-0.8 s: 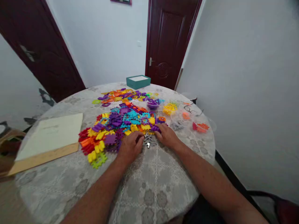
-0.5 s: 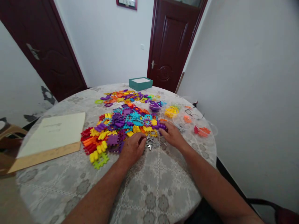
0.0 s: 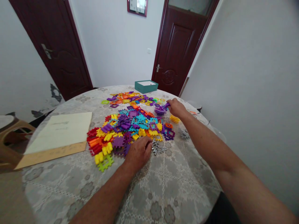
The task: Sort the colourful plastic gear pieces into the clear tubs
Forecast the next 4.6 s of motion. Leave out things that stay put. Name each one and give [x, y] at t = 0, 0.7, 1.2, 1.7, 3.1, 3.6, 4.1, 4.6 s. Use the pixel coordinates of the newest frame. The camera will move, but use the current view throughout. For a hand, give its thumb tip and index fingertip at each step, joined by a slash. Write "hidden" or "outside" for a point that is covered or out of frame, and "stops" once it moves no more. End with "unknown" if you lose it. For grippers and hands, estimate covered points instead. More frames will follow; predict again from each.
purple ridged plastic piece: [168, 129] [168, 129] [165, 129] [169, 127] [166, 100] [166, 105] stops
right hand: [168, 106]/[167, 102] [173, 110]/[168, 108] [162, 133]/[162, 125] [172, 126]/[170, 126] [170, 98]/[169, 101] [170, 103]/[173, 104] [176, 104]/[174, 104] [169, 140]/[171, 134]

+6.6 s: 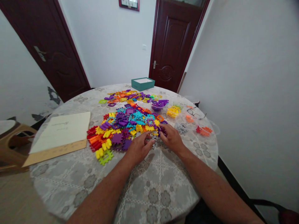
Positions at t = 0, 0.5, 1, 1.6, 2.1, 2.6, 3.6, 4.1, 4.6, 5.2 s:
purple open square gear: [158, 132] [149, 136] [148, 137] [149, 137] [149, 137] [149, 137] [157, 135] [161, 99] [159, 104] hidden
dark purple square gear: hidden hidden hidden [167, 131] [165, 127] [155, 135] [159, 133] [162, 97] [160, 103] hidden
light blue open square gear: hidden hidden [162, 126] [163, 133] hidden hidden hidden [163, 135] [163, 135] [165, 133]
left hand: [153, 140]/[153, 134] [150, 136]/[150, 131] [147, 145]/[149, 130] [150, 142]/[150, 133] [150, 139]/[150, 133] [153, 139]/[154, 134] [152, 136]/[151, 134] [150, 140]/[152, 141] [148, 139]/[150, 140] [149, 139]/[150, 139]
right hand: [160, 133]/[157, 126] [160, 133]/[156, 125] [162, 128]/[163, 125] [165, 133]/[167, 129] [160, 131]/[163, 125] [152, 139]/[152, 128] [158, 133]/[158, 132] [162, 99]/[163, 98] [164, 100]/[162, 101] [165, 137]/[166, 132]

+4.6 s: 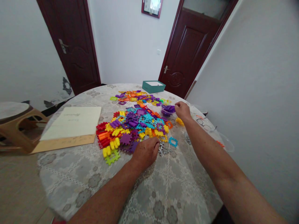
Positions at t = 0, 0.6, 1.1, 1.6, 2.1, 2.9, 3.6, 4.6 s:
light blue open square gear: [173, 142] [176, 140] [174, 141] [174, 141] [156, 134] [149, 133] [152, 135] [158, 138]
light blue square gear: hidden hidden hidden hidden [165, 123] [165, 123] [165, 123] [168, 133]
violet open square gear: hidden hidden hidden hidden hidden [162, 131] [176, 143] [171, 151]
left hand: [158, 144]/[160, 145] [159, 144]/[159, 144] [163, 142]/[161, 139] [166, 144]/[163, 138] [149, 131]/[148, 128] [148, 131]/[145, 126] [151, 134]/[149, 127] [156, 138]/[154, 130]
right hand: [177, 106]/[174, 106] [173, 145]/[174, 139] [170, 139]/[167, 138] [169, 141]/[165, 136] [171, 138]/[166, 132] [158, 134]/[159, 126] [174, 148]/[171, 138] [168, 138]/[166, 129]

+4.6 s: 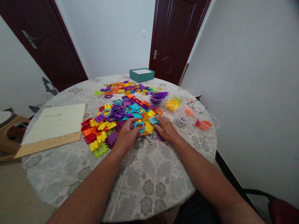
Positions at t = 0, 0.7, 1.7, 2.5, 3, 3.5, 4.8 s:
light blue open square gear: [139, 127] [144, 127] [147, 132] [159, 128] [170, 87] hidden hidden
light blue square gear: [153, 121] [149, 127] [148, 132] [160, 127] [170, 86] hidden hidden
left hand: [141, 127]/[140, 119] [145, 128]/[144, 122] [146, 129]/[146, 123] [148, 134]/[150, 125] [143, 133]/[147, 130] [142, 133]/[146, 129] [143, 131]/[144, 128]
right hand: [156, 125]/[154, 117] [151, 133]/[147, 123] [152, 138]/[145, 124] [160, 128]/[159, 127] [171, 87]/[171, 87] [168, 84]/[169, 83] [164, 132]/[162, 131]

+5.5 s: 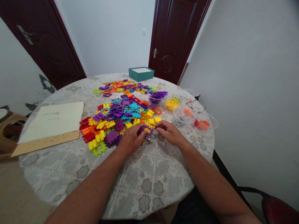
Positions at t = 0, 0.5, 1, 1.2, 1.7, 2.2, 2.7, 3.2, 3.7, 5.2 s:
violet open square gear: [147, 129] [141, 125] [142, 125] [143, 125] [142, 125] [143, 125] [149, 131] [158, 103] [154, 96] hidden
purple solid gear piece: [158, 127] [159, 127] [157, 127] [156, 127] [155, 126] [156, 127] [151, 130] [159, 102] [155, 96] hidden
orange open square gear: [158, 111] [158, 111] [158, 111] [158, 111] [158, 111] [158, 111] [158, 111] [158, 111] [158, 111] [146, 120]
left hand: [146, 131]/[146, 127] [141, 126]/[139, 119] [142, 126]/[140, 119] [140, 125]/[141, 119] [140, 127]/[140, 119] [142, 127]/[142, 120] [149, 131]/[150, 128] [142, 130]/[145, 128] [140, 129]/[143, 128] [140, 126]/[139, 121]
right hand: [157, 130]/[155, 129] [159, 130]/[158, 126] [157, 128]/[155, 128] [156, 126]/[153, 126] [155, 128]/[153, 124] [155, 127]/[153, 127] [152, 131]/[151, 124] [161, 103]/[160, 100] [159, 92]/[157, 90] [148, 115]/[146, 115]

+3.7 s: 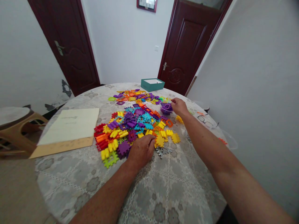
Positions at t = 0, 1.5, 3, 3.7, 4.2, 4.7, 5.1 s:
orange open square gear: [169, 123] [159, 132] [146, 131] [150, 133] [148, 133] stops
orange square gear: hidden hidden hidden [159, 128] [152, 134] stops
left hand: [154, 141]/[157, 140] [155, 138]/[153, 132] [146, 132]/[145, 127] [149, 133]/[149, 128] [150, 134]/[147, 127] [148, 134]/[149, 127] [150, 133]/[150, 128]
right hand: [172, 103]/[170, 101] [163, 127]/[160, 127] [162, 135]/[159, 135] [160, 133]/[158, 127] [159, 133]/[155, 129] [162, 134]/[161, 136] [160, 131]/[157, 130]

